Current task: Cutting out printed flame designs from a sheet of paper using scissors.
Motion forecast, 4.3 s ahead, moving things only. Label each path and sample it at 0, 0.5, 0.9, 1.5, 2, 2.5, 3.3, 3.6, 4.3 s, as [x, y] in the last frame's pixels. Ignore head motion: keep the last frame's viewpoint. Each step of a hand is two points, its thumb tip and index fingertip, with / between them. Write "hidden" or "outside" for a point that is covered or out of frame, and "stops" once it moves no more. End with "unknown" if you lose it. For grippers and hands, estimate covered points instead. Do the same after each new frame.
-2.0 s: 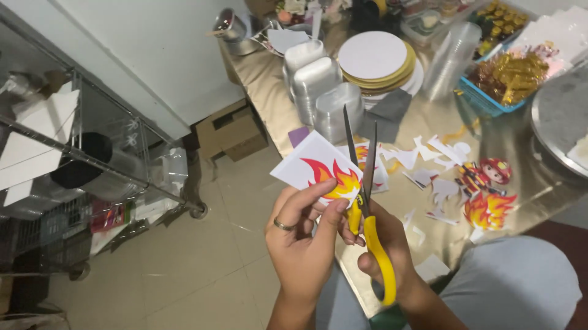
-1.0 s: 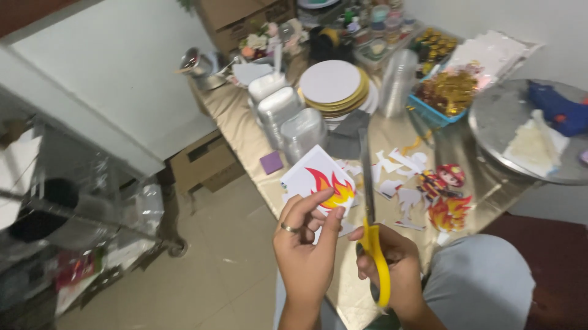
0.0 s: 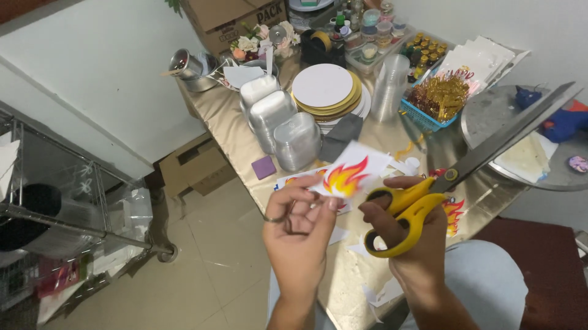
yellow-handled scissors: [435, 188] [444, 242] [414, 248] [405, 230] [402, 187] [346, 218] [347, 269] [345, 275] [350, 264]
white paper piece with one printed flame: [349, 175] [330, 232] [332, 231] [345, 236] [338, 194] [284, 176] [303, 222] stops
left hand: [335, 206]/[311, 196] [304, 235]/[299, 225] [345, 248]/[316, 216] [335, 236]/[342, 224] [325, 228]/[311, 221] [258, 207]/[252, 193] [255, 243]/[221, 184] [256, 246]/[220, 187] [258, 243]/[248, 208]
right hand: [366, 211]/[388, 184] [414, 247]/[419, 241] [390, 258]/[394, 255] [376, 246]/[387, 230] [360, 207]/[372, 192] [346, 239]/[329, 227] outside/[342, 271] outside/[337, 270] outside/[347, 269]

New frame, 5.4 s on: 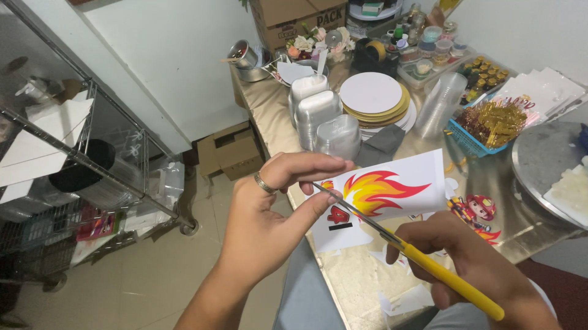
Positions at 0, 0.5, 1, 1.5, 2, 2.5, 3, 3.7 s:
yellow-handled scissors: [397, 243] [400, 243] [388, 234] [379, 231] [386, 227] [386, 226] [376, 231] [373, 227]
white paper piece with one printed flame: [386, 189] [387, 182] [383, 180] [371, 172] [368, 165] [352, 170] [338, 179] [330, 182]
left hand: [330, 194]/[333, 161] [341, 201]/[330, 168] [329, 198]/[292, 138] [320, 194]/[283, 138] [323, 196]/[293, 148] [345, 215]/[328, 174] [338, 214]/[316, 185] [330, 217]/[309, 189]
right hand: [406, 267]/[400, 258] [411, 281]/[403, 260] [426, 289]/[374, 242] [412, 285]/[366, 243] [421, 276]/[364, 235] [432, 272]/[361, 237] [429, 263]/[359, 232] [440, 271]/[347, 239]

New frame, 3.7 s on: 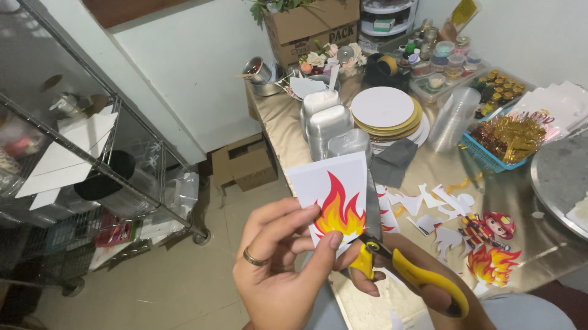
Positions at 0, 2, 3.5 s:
yellow-handled scissors: [378, 249] hidden [392, 254]
white paper piece with one printed flame: [334, 204] [323, 216] [338, 216]
left hand: [334, 238]/[313, 210] [343, 256]/[315, 235] [339, 251]/[323, 221]

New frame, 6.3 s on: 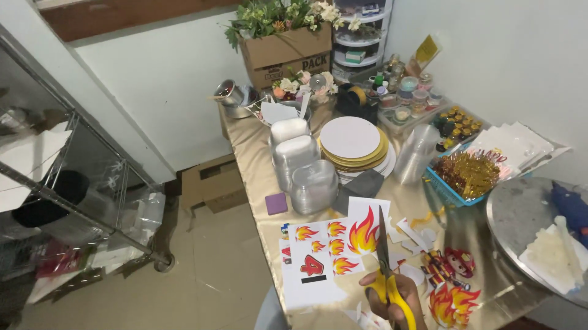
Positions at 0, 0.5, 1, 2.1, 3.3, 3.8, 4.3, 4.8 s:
yellow-handled scissors: [387, 276] [358, 229] [346, 231] [306, 259] [322, 261] stops
white paper piece with one printed flame: [367, 228] [323, 176] [310, 173] [247, 214] [280, 226] [280, 228] [278, 223] [298, 218]
right hand: [403, 314]/[365, 283] [361, 268]/[343, 242] [345, 267]/[327, 242] [312, 304]/[290, 268] [348, 318]/[306, 270] [341, 316]/[309, 271] [332, 313]/[296, 264] [351, 318]/[297, 266]

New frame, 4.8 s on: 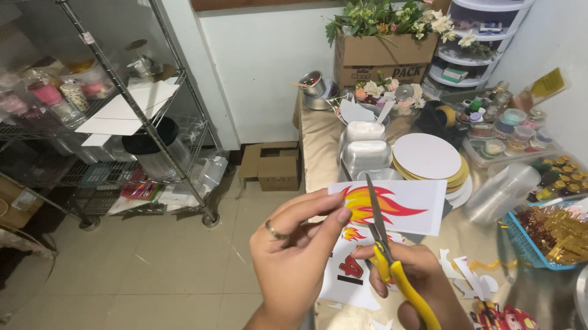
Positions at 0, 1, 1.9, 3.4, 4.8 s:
yellow-handled scissors: [387, 257] [419, 255] [420, 256] [414, 257] [412, 259]
white paper piece with one printed flame: [386, 205] [431, 203] [438, 211] [427, 216] [421, 209]
left hand: [340, 216]/[333, 199] [378, 222]/[364, 206] [396, 218]/[392, 213] [391, 218]/[387, 215] [382, 219]/[379, 221]
right hand: [413, 311]/[357, 253] [448, 310]/[390, 256] [450, 313]/[387, 252] [450, 323]/[388, 267] [448, 318]/[387, 270]

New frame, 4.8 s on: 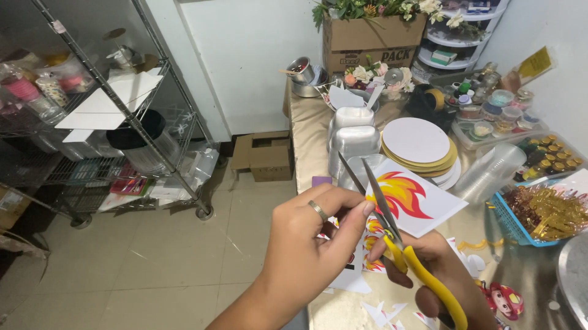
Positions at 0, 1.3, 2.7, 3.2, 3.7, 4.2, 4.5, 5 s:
white paper piece with one printed flame: [406, 195] [408, 195] [387, 183] [389, 193] [381, 190] [386, 198] [385, 201] [392, 195]
left hand: [367, 207]/[364, 209] [373, 196]/[368, 189] [380, 212]/[377, 221] [379, 217]/[378, 219] [377, 218]/[380, 220] [384, 223]/[388, 222] [384, 227]/[389, 221] [379, 209]/[373, 207]
right hand: [435, 303]/[376, 257] [397, 280]/[381, 252] unknown

